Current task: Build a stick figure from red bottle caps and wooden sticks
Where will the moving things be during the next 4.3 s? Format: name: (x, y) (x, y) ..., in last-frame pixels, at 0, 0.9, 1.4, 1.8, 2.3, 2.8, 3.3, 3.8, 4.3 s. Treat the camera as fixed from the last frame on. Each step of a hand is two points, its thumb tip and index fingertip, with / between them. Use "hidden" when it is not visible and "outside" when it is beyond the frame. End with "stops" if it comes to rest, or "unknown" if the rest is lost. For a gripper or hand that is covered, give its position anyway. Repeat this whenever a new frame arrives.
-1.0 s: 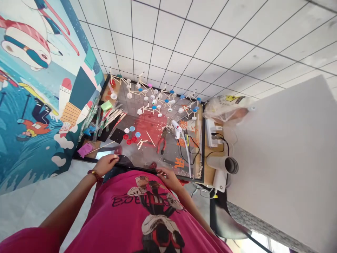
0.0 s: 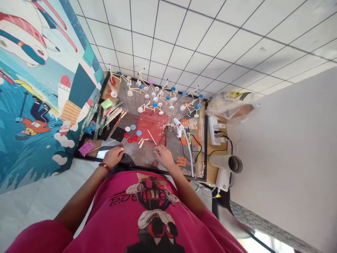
black square pad: (118, 134) (118, 134) (118, 134) (121, 138) (122, 139) (113, 139) (117, 152) (119, 146) (121, 141)
red-handled pliers: (164, 137) (164, 137) (164, 137) (164, 137) (164, 137) (168, 147) (166, 146) stops
left hand: (124, 155)/(123, 151) (121, 148)/(123, 147) (122, 144)/(124, 139) (118, 137)/(120, 132) (120, 138)/(121, 136) (114, 140)/(105, 130) (118, 153)/(115, 150) (117, 145)/(116, 140) (121, 148)/(122, 140)
right hand: (156, 151)/(154, 150) (153, 147)/(150, 142) (155, 151)/(152, 147) (160, 161)/(156, 160) (165, 153)/(167, 150) (170, 155)/(170, 158) (169, 155)/(170, 158) (168, 153)/(169, 152) (167, 154)/(168, 151)

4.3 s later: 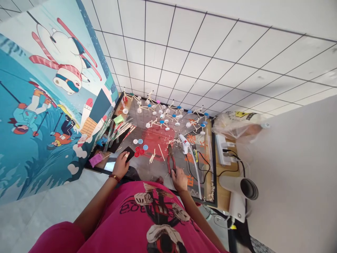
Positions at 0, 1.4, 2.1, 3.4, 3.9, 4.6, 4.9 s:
red bottle cap: (142, 152) (142, 152) (142, 152) (142, 152) (142, 152) (141, 158) (141, 159)
left hand: (128, 160)/(129, 152) (138, 160)/(136, 156) (138, 162)/(134, 152) (138, 162)/(139, 157) (136, 159)/(138, 158) (148, 164)/(150, 161) (141, 159)/(143, 154)

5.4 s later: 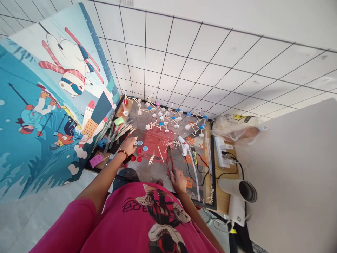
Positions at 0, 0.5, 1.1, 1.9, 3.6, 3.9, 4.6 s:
plain white bottle cap: (126, 113) (126, 113) (126, 113) (126, 112) (126, 131) (125, 124) (123, 105)
left hand: (135, 146)/(138, 138) (138, 146)/(143, 142) (135, 145)/(137, 142) (132, 114)/(130, 114) (125, 129)/(126, 126) unknown

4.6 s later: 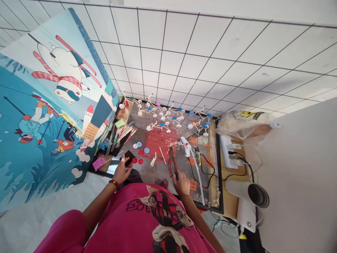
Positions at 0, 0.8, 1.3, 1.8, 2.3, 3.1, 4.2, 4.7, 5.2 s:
black square pad: (128, 157) (121, 156) stops
left hand: (131, 167)/(127, 153) (137, 159)/(138, 152) (135, 148)/(136, 142) (136, 149)/(135, 145) (136, 150)/(136, 145) (136, 150)/(136, 144) (138, 161)/(140, 155) (141, 166)/(141, 154) (147, 162)/(145, 155)
right hand: (175, 174)/(177, 172) (175, 174)/(176, 171) (178, 172)/(178, 172) (186, 169)/(183, 169) stops

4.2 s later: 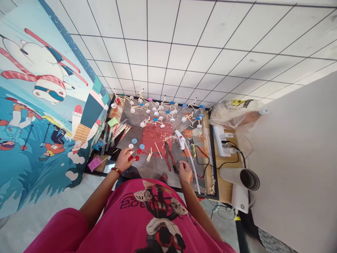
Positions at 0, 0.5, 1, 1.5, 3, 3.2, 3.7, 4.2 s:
red bottle cap: (131, 158) (134, 160) hidden hidden (133, 153) (133, 153) (134, 152) hidden
left hand: (134, 158)/(135, 153) (138, 163)/(136, 151) (143, 158)/(140, 152) (140, 152)/(138, 150) (136, 155)/(133, 144) (136, 155)/(133, 144) (134, 154)/(136, 149) (135, 155)/(135, 147)

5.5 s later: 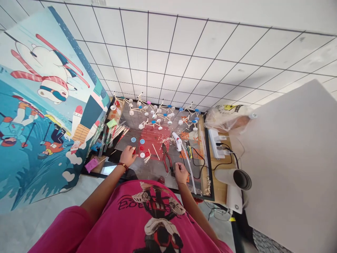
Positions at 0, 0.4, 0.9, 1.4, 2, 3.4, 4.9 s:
red bottle cap: (147, 154) (147, 154) (147, 153) (145, 152) (142, 151) (142, 151) (148, 163)
white bottle cap with printed mark: (142, 155) (143, 153) (139, 153) (136, 152) stops
left hand: (137, 154)/(136, 149) (143, 157)/(144, 152) (146, 156)/(148, 152) (147, 160)/(146, 159) (150, 163)/(148, 160) (142, 159)/(142, 159) (149, 160)/(149, 167)
right hand: (177, 163)/(175, 164) (177, 163)/(175, 164) (177, 163)/(174, 164) (177, 163)/(175, 164) (177, 163)/(175, 164) (177, 163)/(175, 164) (152, 163)/(149, 160)

